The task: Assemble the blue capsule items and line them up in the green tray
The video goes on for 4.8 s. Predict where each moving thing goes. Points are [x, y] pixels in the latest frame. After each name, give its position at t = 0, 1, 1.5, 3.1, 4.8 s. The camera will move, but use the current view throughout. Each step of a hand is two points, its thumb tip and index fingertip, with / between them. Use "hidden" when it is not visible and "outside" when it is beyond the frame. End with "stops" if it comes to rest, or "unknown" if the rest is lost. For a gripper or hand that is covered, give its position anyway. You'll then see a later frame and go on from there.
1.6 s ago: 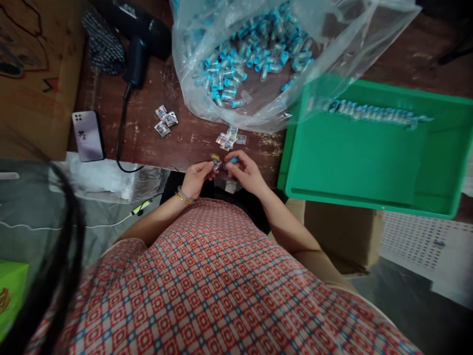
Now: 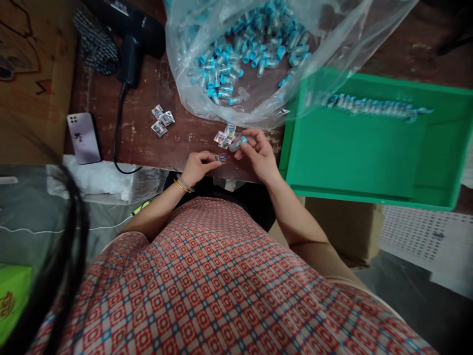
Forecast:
clear capsule with blue cap: [238, 144] [229, 157] [230, 164] [422, 121] hidden
small printed label sleeve: [221, 158] [226, 161] [229, 167] hidden hidden
left hand: [224, 163]/[216, 166] [229, 168]/[228, 164] [230, 158]/[231, 165] [238, 151]/[234, 153] [242, 144]/[233, 148]
right hand: [239, 143]/[240, 136] [228, 158]/[231, 157] [230, 157]/[230, 161] [428, 120]/[427, 121] unknown

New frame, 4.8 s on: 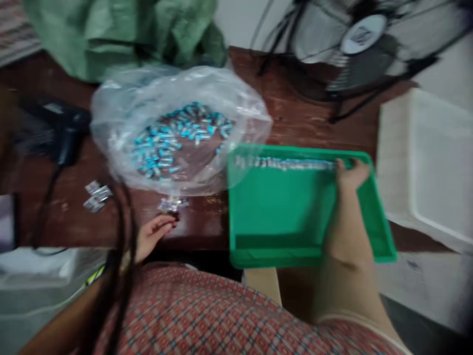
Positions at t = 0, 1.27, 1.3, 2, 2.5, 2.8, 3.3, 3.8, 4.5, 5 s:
clear capsule with blue cap: hidden [177, 169] [178, 173] [162, 200] [145, 229] [150, 238] [149, 238] [160, 240] [158, 245] [164, 239]
small printed label sleeve: hidden [157, 210] [156, 211] [144, 223] [147, 235] [154, 239] [155, 239] [157, 250] hidden hidden
left hand: [173, 224]/[173, 221] [151, 211]/[152, 221] [150, 212]/[151, 218] [147, 226]/[142, 229] [151, 239]/[145, 238] [156, 245]/[150, 243] [156, 248]/[150, 241] [149, 250]/[164, 245] [153, 252]/[165, 249] [160, 246]/[173, 233]

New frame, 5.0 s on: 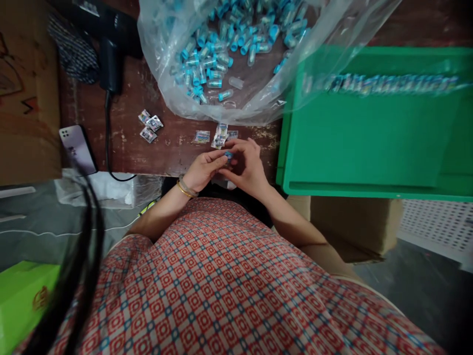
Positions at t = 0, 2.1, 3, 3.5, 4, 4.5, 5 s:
clear capsule with blue cap: [228, 157] hidden outside [467, 74] [469, 81] stops
left hand: [231, 158]/[234, 154] [224, 143]/[215, 145] [217, 146]/[214, 142] [214, 147]/[211, 144] [215, 142]/[210, 142] [202, 137]/[198, 142] [205, 143]/[200, 144]

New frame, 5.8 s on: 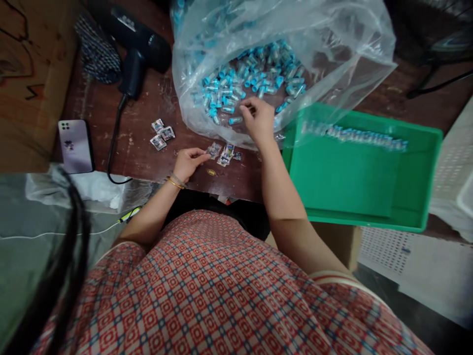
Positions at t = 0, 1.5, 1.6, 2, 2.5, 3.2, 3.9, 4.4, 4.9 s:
clear capsule with blue cap: [243, 105] [239, 169] [238, 168] [235, 173] [235, 177] [306, 154] hidden hidden hidden
small printed label sleeve: [210, 155] [231, 174] [233, 173] hidden hidden hidden hidden hidden hidden
small printed label sleeve: hidden hidden hidden hidden hidden [215, 149] [223, 150] [227, 143] [225, 150]
left hand: [213, 155]/[207, 158] [233, 179]/[224, 178] [235, 180]/[229, 175] [237, 179]/[237, 177] [240, 182]/[237, 183] [209, 155]/[209, 155] [220, 155]/[215, 154] [229, 144]/[223, 149] [223, 154]/[219, 150]
right hand: [232, 109]/[231, 111] [238, 171]/[244, 156] [237, 172]/[242, 159] [229, 182]/[232, 174] [233, 181]/[234, 179] [305, 149]/[308, 151] [224, 147]/[228, 149] [224, 141]/[230, 145] [223, 147]/[228, 153]

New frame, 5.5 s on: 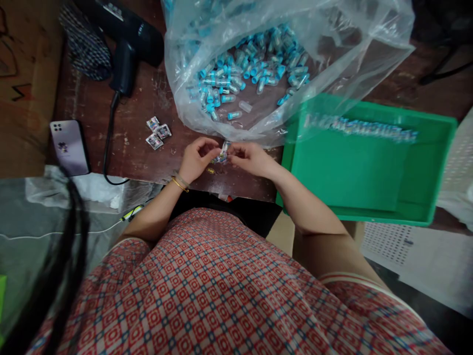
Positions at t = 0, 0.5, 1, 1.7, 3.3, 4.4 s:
clear capsule with blue cap: hidden hidden [231, 93] [228, 155] [315, 135] hidden
small printed label sleeve: [224, 151] [219, 153] [214, 156] [225, 159] hidden hidden
left hand: [224, 149]/[219, 150] [227, 165]/[219, 169] [218, 153]/[209, 155] [229, 167]/[227, 160] [204, 156]/[203, 155] [223, 159]/[217, 164]
right hand: [225, 160]/[229, 162] [218, 160]/[219, 164] [225, 100]/[223, 91] [229, 158]/[229, 153] [334, 121]/[339, 119] [223, 153]/[219, 155]

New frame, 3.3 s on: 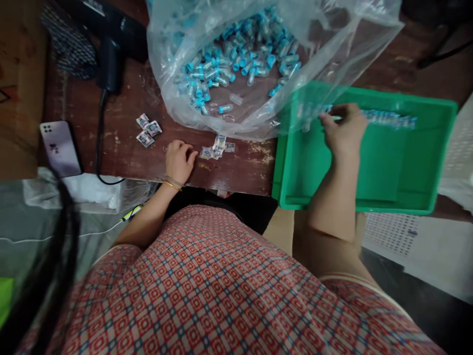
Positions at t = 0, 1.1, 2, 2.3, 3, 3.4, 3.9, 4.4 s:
clear capsule with blue cap: hidden hidden hidden [220, 73] [209, 147] [211, 157] [214, 163] [318, 129]
small printed label sleeve: [206, 153] [210, 150] [204, 142] [202, 151] [210, 158] [213, 161] hidden hidden
left hand: [196, 152]/[195, 150] [213, 153]/[208, 159] [205, 144]/[203, 150] [206, 148]/[199, 152] [213, 160]/[206, 162] [213, 162]/[217, 162] [216, 162]/[218, 166] [202, 150]/[198, 146]
right hand: [325, 108]/[330, 106] [212, 146]/[210, 149] [204, 139]/[206, 143] [215, 79]/[215, 79] [211, 150]/[219, 143] [211, 159]/[215, 159] [210, 169]/[212, 169] [321, 115]/[332, 107]

